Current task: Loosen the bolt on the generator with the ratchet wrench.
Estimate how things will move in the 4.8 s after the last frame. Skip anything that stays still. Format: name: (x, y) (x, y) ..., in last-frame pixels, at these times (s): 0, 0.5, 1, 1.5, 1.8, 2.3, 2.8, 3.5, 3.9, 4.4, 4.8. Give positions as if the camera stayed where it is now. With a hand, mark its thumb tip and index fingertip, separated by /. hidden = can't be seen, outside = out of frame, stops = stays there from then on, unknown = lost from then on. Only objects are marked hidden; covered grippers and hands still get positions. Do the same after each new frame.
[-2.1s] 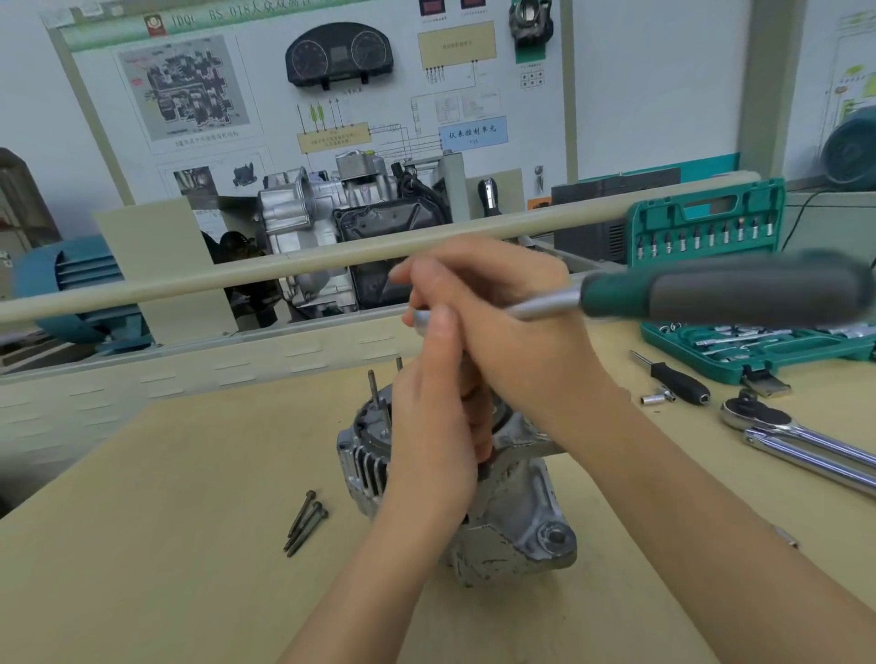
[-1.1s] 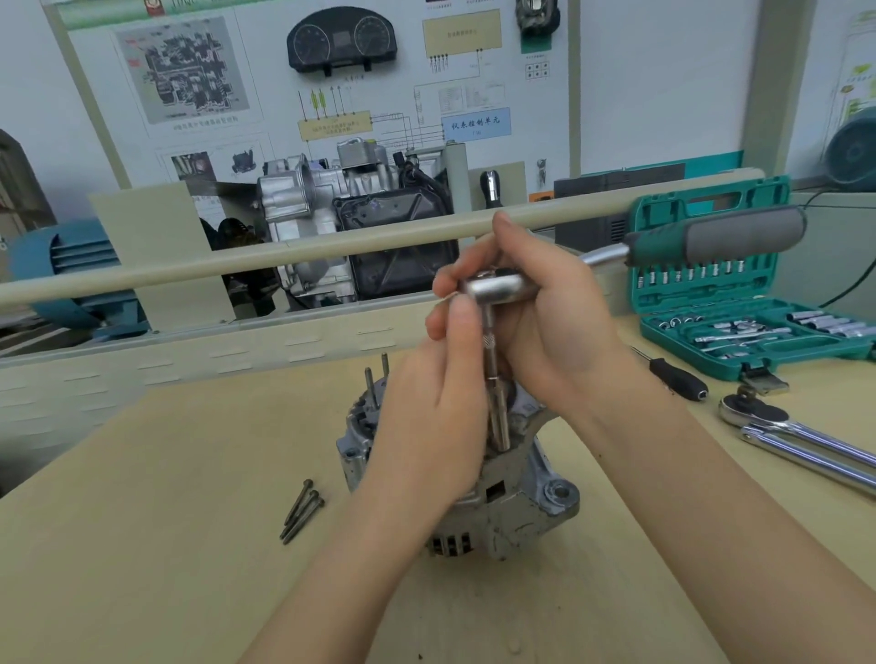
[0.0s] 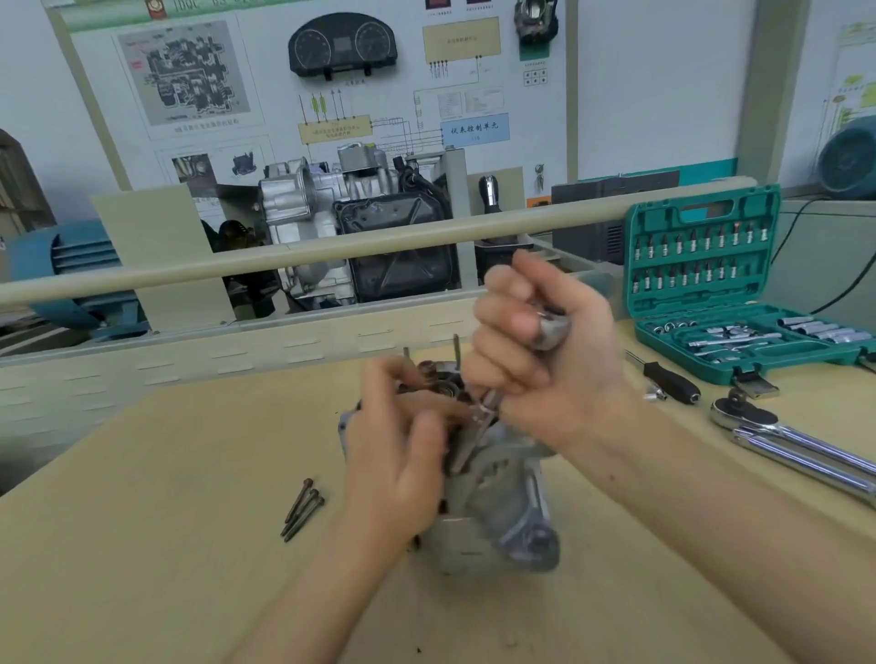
ratchet wrench with green and gray handle: (547, 329) (538, 279) (568, 278) (518, 264) (581, 298) (538, 276) (543, 313) (456, 295) (510, 275) (464, 294) (469, 278)
silver metal generator: (463, 472) (427, 487) (428, 489) (443, 478) (447, 478) (445, 468) (444, 469) (440, 475) stops
left hand: (454, 381)/(458, 350) (342, 388)/(422, 378) (385, 372)/(465, 392) (478, 414)/(489, 421) (495, 420)/(488, 422) (493, 398)/(468, 432) (502, 421)/(469, 428) (489, 407)/(466, 433) (484, 407)/(462, 432) (475, 406)/(456, 433) (477, 415)/(476, 404)
right hand: (501, 248)/(522, 295) (463, 218)/(445, 279) (470, 230)/(459, 289) (418, 249)/(425, 300) (468, 242)/(450, 298) (444, 254)/(451, 289) (394, 264)/(405, 293) (453, 227)/(429, 303) (474, 228)/(431, 321) (460, 250)/(409, 297) (417, 279)/(407, 288)

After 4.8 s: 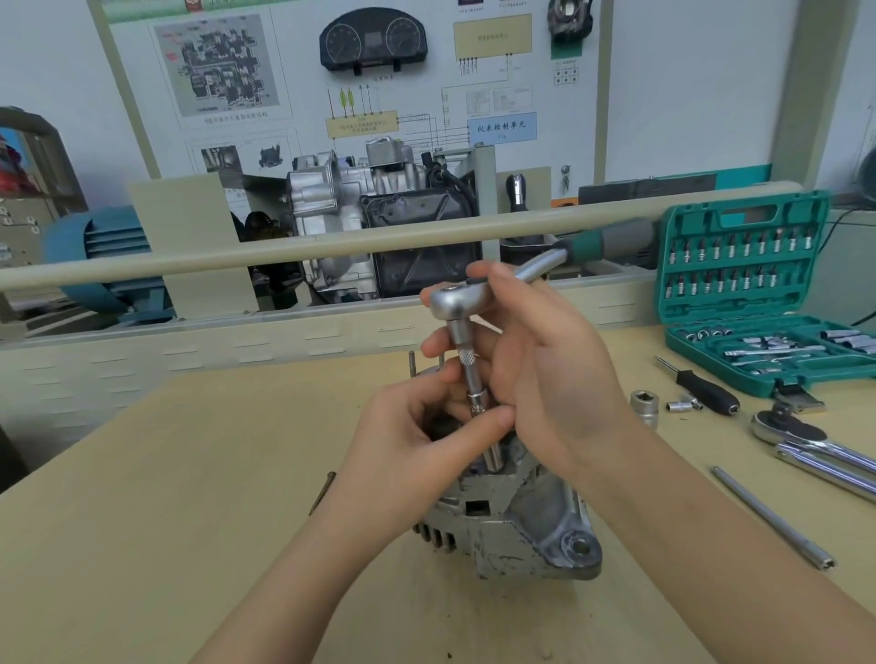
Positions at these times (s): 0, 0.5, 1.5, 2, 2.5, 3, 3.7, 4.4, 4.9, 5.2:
ratchet wrench with green and gray handle: (527, 271) (514, 270) (518, 276) (545, 277) (576, 285) (584, 294) (560, 289) (550, 288) (574, 299) (559, 296)
left hand: (529, 415)/(528, 404) (513, 422)/(509, 429) (499, 433)/(521, 422) (497, 432)/(523, 428) (507, 441)/(519, 418) (505, 430)/(517, 410) (507, 420)/(526, 406) (495, 405)/(511, 420) (492, 406)/(507, 408) (486, 412)/(503, 403)
right hand: (472, 270)/(459, 280) (474, 280)/(452, 288) (490, 279)/(453, 284) (479, 273)/(453, 285) (487, 309)/(479, 291) (483, 310)/(489, 299) (503, 285)/(456, 301) (503, 276)/(448, 305) (503, 288)/(466, 301) (508, 277)/(456, 304)

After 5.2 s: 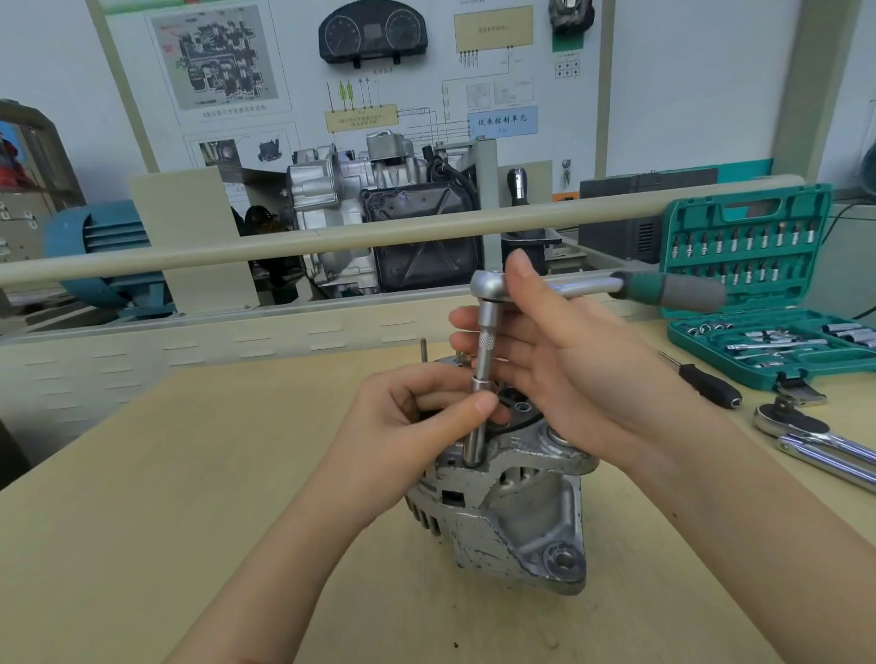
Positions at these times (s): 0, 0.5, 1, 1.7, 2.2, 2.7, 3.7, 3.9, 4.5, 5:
ratchet wrench with green and gray handle: (568, 288) (505, 289) (505, 267) (537, 272) (536, 255) (563, 263) (618, 275) (559, 261) (540, 270) (532, 272)
left hand: (494, 404)/(511, 395) (509, 422)/(491, 402) (509, 418)/(504, 393) (489, 427)/(510, 394) (525, 418)/(537, 425) (546, 405)/(522, 406) (549, 410)/(538, 401) (542, 408)/(557, 406) (540, 405)/(540, 387) (540, 411)/(561, 388)
right hand: (517, 268)/(464, 295) (518, 253)/(450, 316) (494, 294)/(438, 298) (497, 275)/(461, 289) (496, 277)/(470, 313) (519, 267)/(503, 282) (528, 273)/(519, 272) (536, 252)/(475, 284) stops

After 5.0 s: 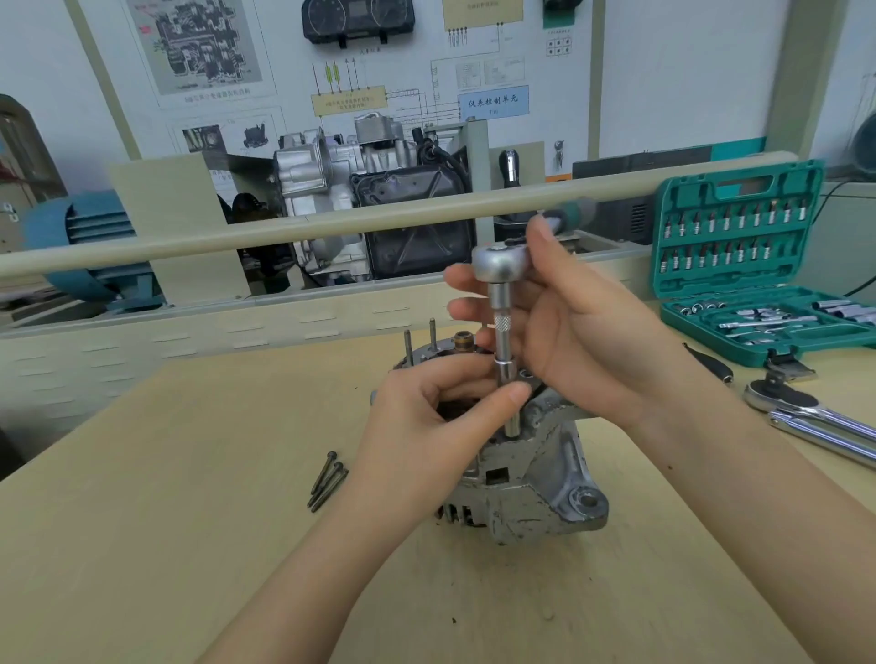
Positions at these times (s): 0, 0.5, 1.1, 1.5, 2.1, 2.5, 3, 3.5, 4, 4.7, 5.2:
ratchet wrench with green and gray handle: (523, 248) (524, 248) (530, 247) (537, 244) (520, 248) (561, 238) (558, 237) (564, 236) (572, 240) (534, 246) (536, 244)
left hand: (534, 389)/(554, 365) (536, 382)/(552, 361) (533, 381)/(549, 359) (537, 380)/(550, 363) (533, 379)/(544, 364) (539, 382)/(536, 366) (536, 387)/(548, 383) (536, 388)/(544, 378) (528, 386)/(539, 376) (533, 386)/(554, 376) (531, 382)/(556, 363)

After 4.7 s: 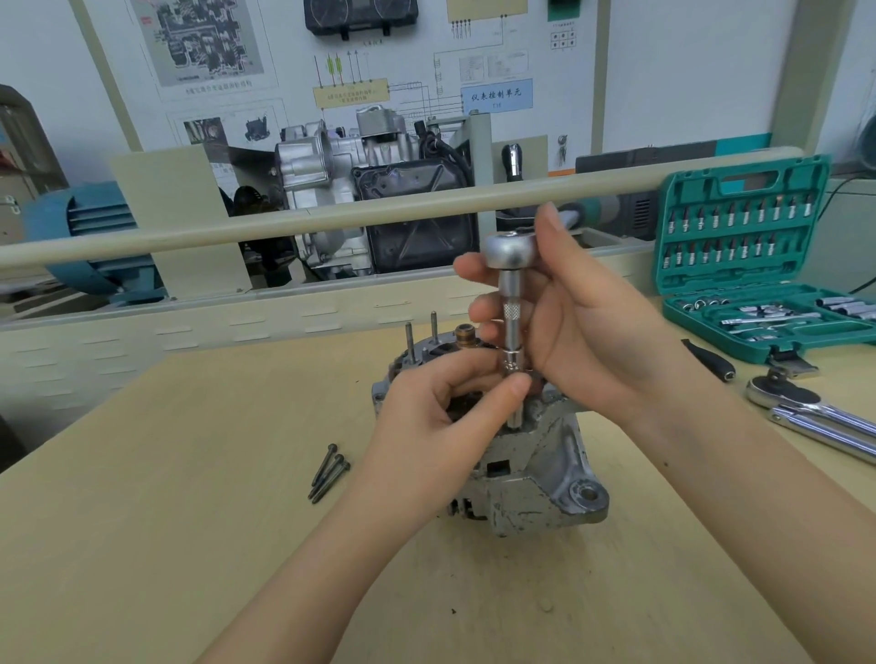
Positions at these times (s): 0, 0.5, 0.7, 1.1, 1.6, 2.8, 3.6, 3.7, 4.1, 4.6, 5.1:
ratchet wrench with green and gray handle: (537, 237) (538, 236) (593, 236) (543, 233) (539, 235) (570, 227) (571, 229) (532, 233) (580, 230) (601, 238) (581, 231)
left hand: (535, 378)/(556, 369) (533, 374)/(557, 355) (542, 377)/(547, 366) (540, 379)/(557, 366) (537, 379)/(558, 352) (543, 374)/(557, 371) (545, 382)/(538, 372) (544, 381)/(545, 373) (543, 383)/(533, 385) (549, 384)/(536, 371) (546, 381)/(539, 372)
right hand: (540, 210)/(472, 253) (542, 212)/(472, 249) (547, 222)/(493, 251) (549, 208)/(477, 249) (549, 213)/(489, 249) (532, 209)/(480, 252) (522, 219)/(473, 251) (540, 214)/(467, 252) (541, 229)/(477, 252) (502, 238)/(496, 255) (521, 223)/(482, 256)

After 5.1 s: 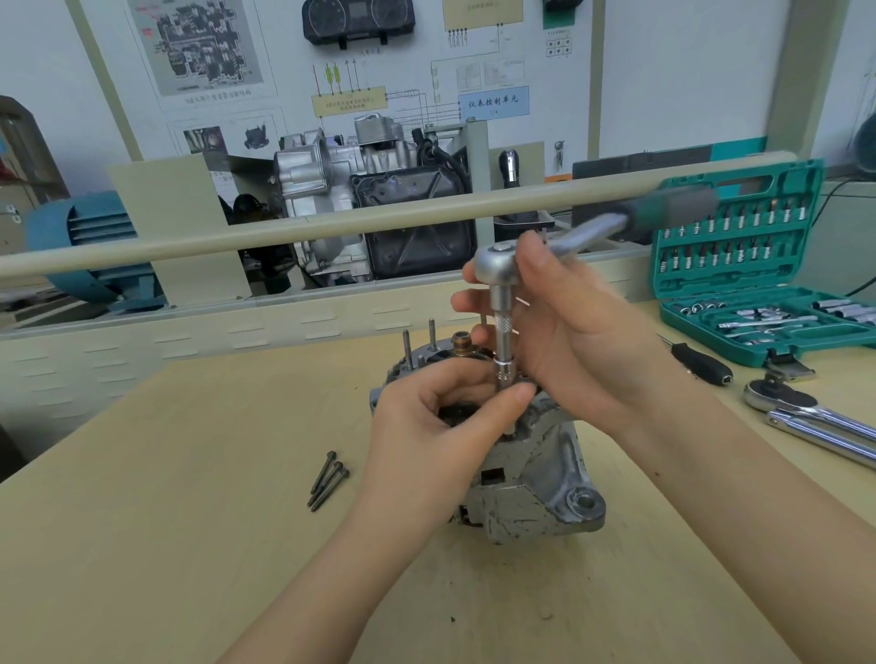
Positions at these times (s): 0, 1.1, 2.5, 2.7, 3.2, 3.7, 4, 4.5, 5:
ratchet wrench with green and gray handle: (572, 241) (574, 239) (561, 240) (533, 242) (542, 240) (556, 240) (583, 245) (553, 237) (522, 245)
left hand: (541, 388)/(533, 379) (542, 388)/(534, 383) (534, 379)/(532, 388) (522, 379)/(544, 389) (531, 375)/(552, 372) (533, 367)/(530, 379) (526, 374)/(538, 382) (535, 386)/(548, 380) (535, 386)/(552, 382)
right hand: (512, 235)/(476, 266) (517, 238)/(476, 264) (512, 230)/(468, 259) (527, 224)/(462, 254) (527, 225)/(467, 255) (514, 233)/(467, 259) (515, 254)/(495, 260) (507, 237)/(473, 264) (525, 221)/(466, 263)

